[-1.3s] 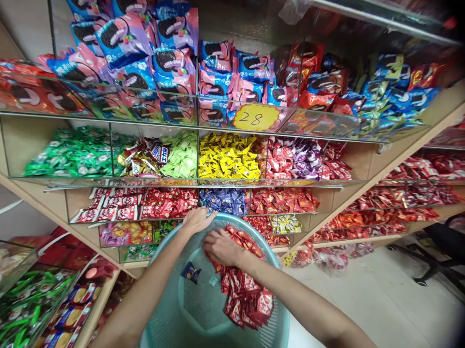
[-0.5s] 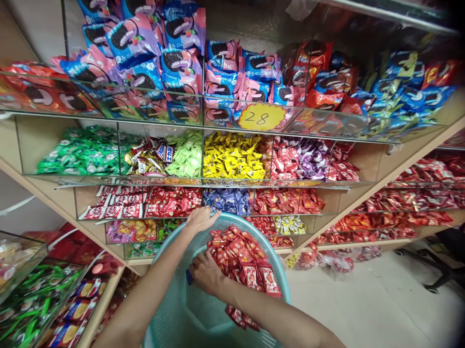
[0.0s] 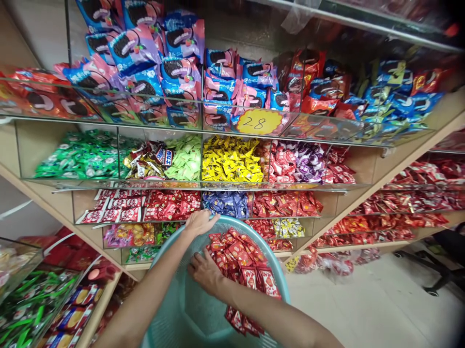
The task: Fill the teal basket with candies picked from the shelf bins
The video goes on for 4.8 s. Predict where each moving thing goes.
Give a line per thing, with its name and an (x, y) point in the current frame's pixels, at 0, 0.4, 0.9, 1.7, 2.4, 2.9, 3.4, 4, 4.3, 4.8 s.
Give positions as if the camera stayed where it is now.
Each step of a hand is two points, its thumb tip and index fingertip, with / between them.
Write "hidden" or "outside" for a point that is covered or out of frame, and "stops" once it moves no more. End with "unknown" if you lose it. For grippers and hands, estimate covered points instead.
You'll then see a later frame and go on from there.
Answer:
blue candy packet: (193, 270) (197, 260) stops
blue candy packet: hidden hidden (228, 199) (226, 222) (211, 251) (201, 249) stops
right hand: (195, 273)/(192, 268) (201, 253)/(200, 249) (229, 205)/(223, 199) (232, 221)/(231, 213) (207, 253)/(209, 242) (203, 246)/(203, 238) (200, 240)/(202, 237) (239, 210)/(243, 208) (237, 212)/(241, 204) (238, 210)/(234, 211)

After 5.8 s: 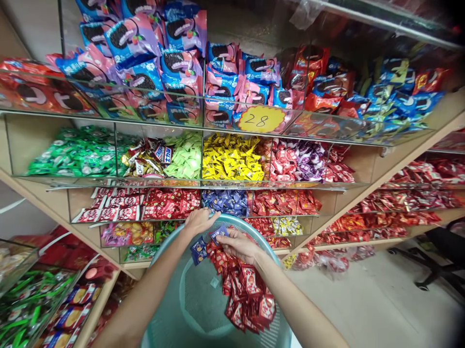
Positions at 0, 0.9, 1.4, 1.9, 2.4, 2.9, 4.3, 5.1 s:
blue candy packet: (219, 234) (202, 251) stops
blue candy packet: hidden hidden hidden hidden hidden (248, 214) (232, 230) (214, 240)
right hand: (219, 240)/(218, 238) (202, 264)/(201, 265) (202, 258)/(200, 255) (202, 267)/(201, 266) (234, 215)/(235, 216) (249, 210)/(251, 212) (237, 239)/(237, 235) (219, 237)/(214, 231)

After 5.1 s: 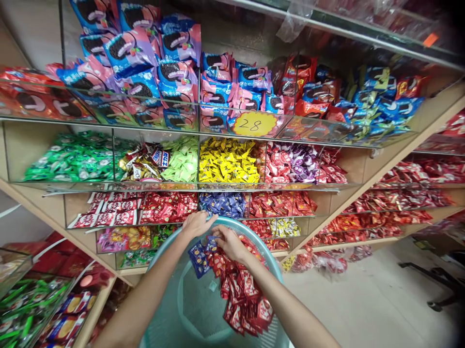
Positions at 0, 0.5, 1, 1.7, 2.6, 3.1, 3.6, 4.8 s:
blue candy packet: (211, 243) (200, 254) (203, 261) stops
blue candy packet: hidden hidden hidden (240, 205) (235, 212) (223, 216) (215, 209) (215, 209)
right hand: (217, 239)/(211, 234) (205, 252)/(197, 255) (207, 242)/(203, 242) (241, 202)/(245, 202) (240, 211)/(241, 212) (227, 210)/(230, 213) (218, 206)/(220, 209) (217, 204)/(219, 206)

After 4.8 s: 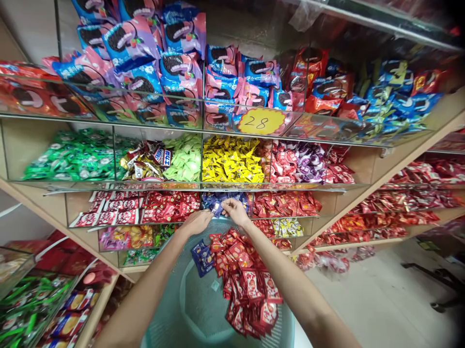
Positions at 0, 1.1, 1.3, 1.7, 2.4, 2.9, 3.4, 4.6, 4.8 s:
blue candy packet: (218, 209) (212, 239) (206, 244) stops
blue candy packet: hidden hidden hidden hidden hidden (244, 200) (246, 210) (219, 250) (222, 247)
right hand: (220, 204)/(222, 205) (216, 250)/(211, 251) (212, 253)/(208, 254) (207, 249)/(205, 250) (242, 210)/(243, 206) (243, 208)/(243, 203) (248, 211)/(249, 205) (219, 256)/(216, 245) (221, 250)/(219, 237)

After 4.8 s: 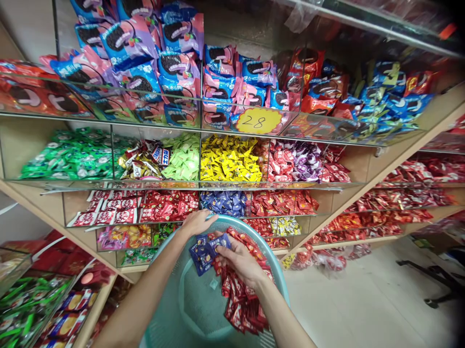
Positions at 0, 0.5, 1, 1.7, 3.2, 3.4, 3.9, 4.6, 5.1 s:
blue candy packet: (220, 245) (216, 240) (216, 236) (190, 269) (191, 273) stops
blue candy packet: hidden hidden hidden hidden (237, 201) (232, 213) (224, 222) (195, 255) (188, 254)
right hand: (219, 247)/(217, 235) (218, 243)/(218, 238) (220, 234)/(216, 228) (194, 264)/(191, 261) (234, 203)/(238, 196) (232, 211)/(234, 210) (225, 218)/(227, 221) (194, 268)/(194, 260) (190, 257)/(186, 252)

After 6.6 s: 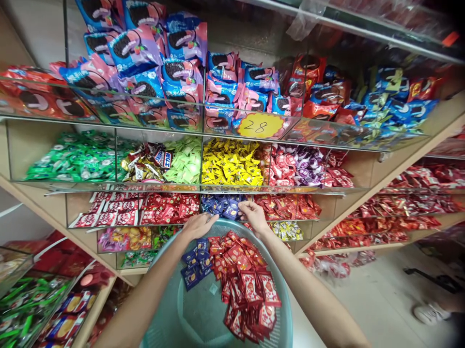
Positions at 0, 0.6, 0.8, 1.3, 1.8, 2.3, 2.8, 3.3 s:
blue candy packet: (235, 208) (212, 253) (202, 253) (197, 251) stops
blue candy packet: hidden hidden hidden hidden hidden (232, 206) (235, 214) (224, 225)
right hand: (239, 204)/(239, 206) (216, 249)/(217, 250) (206, 250)/(204, 253) (202, 239)/(198, 236) (213, 233)/(211, 233) (230, 210)/(229, 210) (236, 212)/(239, 214) (232, 227)/(233, 229)

